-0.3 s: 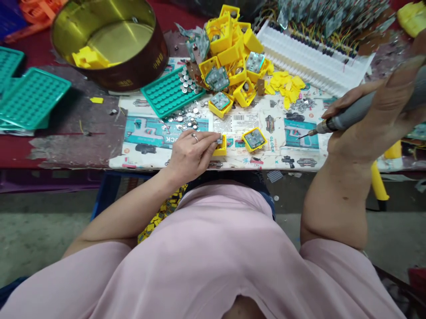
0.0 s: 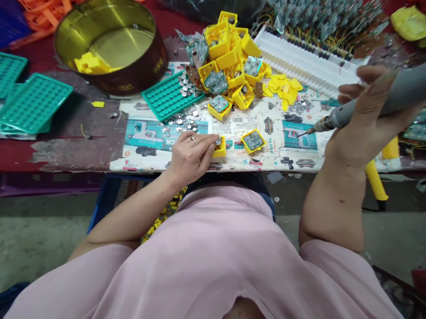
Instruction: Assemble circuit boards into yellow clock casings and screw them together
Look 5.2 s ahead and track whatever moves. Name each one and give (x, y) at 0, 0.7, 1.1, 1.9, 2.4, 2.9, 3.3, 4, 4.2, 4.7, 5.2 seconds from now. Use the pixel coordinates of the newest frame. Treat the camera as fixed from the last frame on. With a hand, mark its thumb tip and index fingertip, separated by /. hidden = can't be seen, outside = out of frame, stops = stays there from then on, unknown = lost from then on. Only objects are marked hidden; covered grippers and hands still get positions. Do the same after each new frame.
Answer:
grey electric screwdriver: (376, 103) (370, 120) stops
small grey-green circuit board: (218, 142) (220, 151) (220, 151) (219, 150) (219, 151) (212, 136) (212, 137) (213, 142) (212, 141) hidden hidden
left hand: (213, 145)/(219, 139) (215, 156)/(214, 146) (214, 153)/(213, 147) (215, 155)/(215, 145) (218, 148)/(214, 145) (215, 134)/(216, 131) (213, 133)/(217, 131) (211, 140)/(213, 131) (206, 140)/(213, 131) (220, 147)/(220, 144) (219, 144)/(218, 144)
right hand: (397, 76)/(398, 67) (230, 165)/(231, 136) (221, 157)/(220, 123) (218, 159)/(219, 125) (218, 159)/(219, 126) (217, 158)/(219, 126) (219, 159)/(219, 127) (227, 159)/(224, 129) (218, 163)/(218, 126) (218, 158)/(219, 122) (219, 159)/(220, 120)

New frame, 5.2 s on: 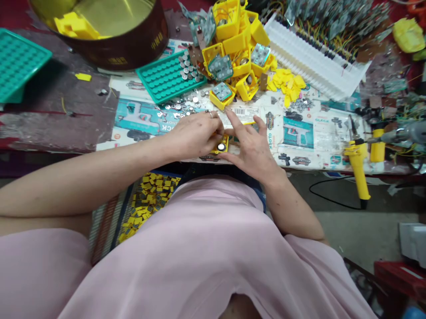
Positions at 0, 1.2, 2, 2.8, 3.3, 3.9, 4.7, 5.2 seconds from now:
yellow soldering gun: (357, 164) (357, 164) (357, 164) (329, 132) (305, 105) (286, 114) (313, 167) (312, 155)
left hand: (219, 135)/(217, 135) (214, 138)/(213, 140) (219, 141)/(210, 141) (233, 145)/(236, 139) (316, 110)/(310, 107) (308, 108)/(295, 110) (343, 169)/(335, 166) (324, 152)/(317, 151)
right hand: (217, 150)/(222, 110) (219, 149)/(220, 115) (235, 161)/(239, 136) unknown

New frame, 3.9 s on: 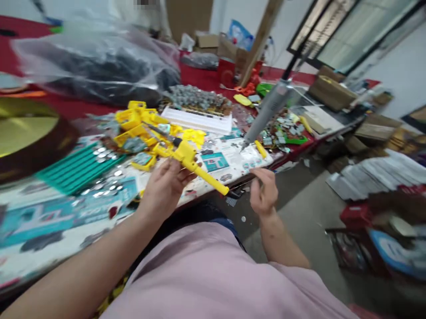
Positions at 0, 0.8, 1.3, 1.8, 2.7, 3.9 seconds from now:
yellow soldering gun: (188, 158) (229, 179) (227, 172) (231, 163) (190, 170) (218, 199)
yellow clock casing: (156, 195) (156, 195) (156, 195) (156, 195) (157, 196) (165, 196)
left hand: (183, 155)/(185, 156) (231, 174)/(230, 173) (216, 170)/(217, 170) (212, 164)/(215, 168) (143, 195)/(145, 200) (152, 187)/(159, 189)
right hand: (252, 187)/(248, 176) (267, 219)/(270, 215) (252, 217)/(252, 213) (218, 196)/(225, 168) (170, 191)/(162, 183) (201, 205)/(199, 185)

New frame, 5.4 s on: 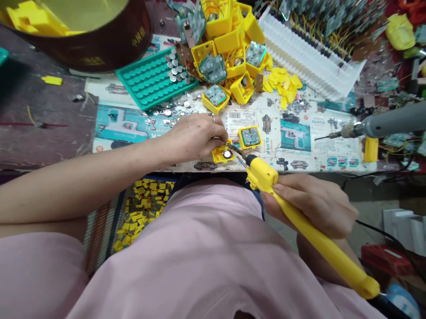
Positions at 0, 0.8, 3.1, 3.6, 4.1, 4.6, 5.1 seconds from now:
yellow soldering gun: (273, 186) (273, 190) outside (419, 195) (362, 159) (361, 150) (357, 153)
small grey-green circuit board: hidden hidden hidden (193, 145) (215, 136) (230, 139) (236, 158)
left hand: (220, 139)/(223, 143) (222, 141)/(224, 144) (228, 146)/(224, 150) (194, 133)/(191, 136) (208, 134)/(210, 128) (232, 136)/(225, 127) (234, 146)/(243, 127)
right hand: (260, 194)/(272, 194) (263, 196)/(273, 198) outside unknown

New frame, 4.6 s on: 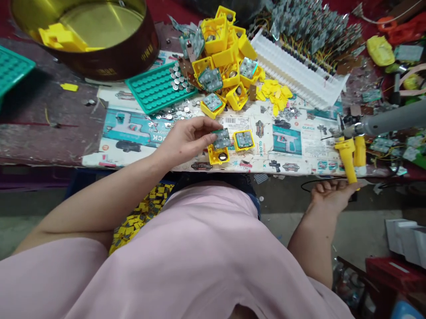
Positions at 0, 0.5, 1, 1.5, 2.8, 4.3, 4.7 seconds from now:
small grey-green circuit board: (222, 138) (231, 154) (230, 163) (225, 155) (216, 153) stops
left hand: (225, 138)/(221, 130) (227, 147)/(236, 130) (218, 165)/(225, 150) (211, 166)/(223, 159) (208, 164)/(212, 158) (209, 163)/(217, 153) (209, 164)/(215, 154)
right hand: (369, 184)/(341, 189) (240, 158)/(232, 153) (242, 171)/(232, 169) (235, 156)/(230, 154) (223, 165)/(214, 159) (222, 158)/(220, 156) (221, 159)/(221, 157)

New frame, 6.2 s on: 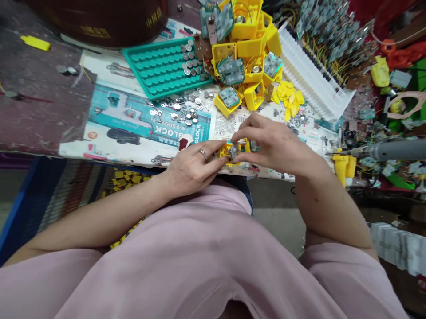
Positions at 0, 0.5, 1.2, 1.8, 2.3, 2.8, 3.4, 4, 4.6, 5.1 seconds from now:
grey electric screwdriver: (398, 152) (398, 152) (398, 152) (398, 152) hidden hidden outside outside (407, 154) (374, 151)
left hand: (218, 166)/(227, 159) (219, 164)/(225, 157) (219, 164)/(227, 158) (219, 164)/(225, 155) (224, 161)/(225, 157) (220, 162)/(226, 154) (225, 162)/(229, 154) (226, 161)/(231, 153) (228, 163)/(235, 153) (247, 172)/(242, 167)
right hand: (234, 154)/(230, 143) (232, 144)/(230, 143) (235, 159)/(234, 153) (234, 161)/(233, 154) unknown

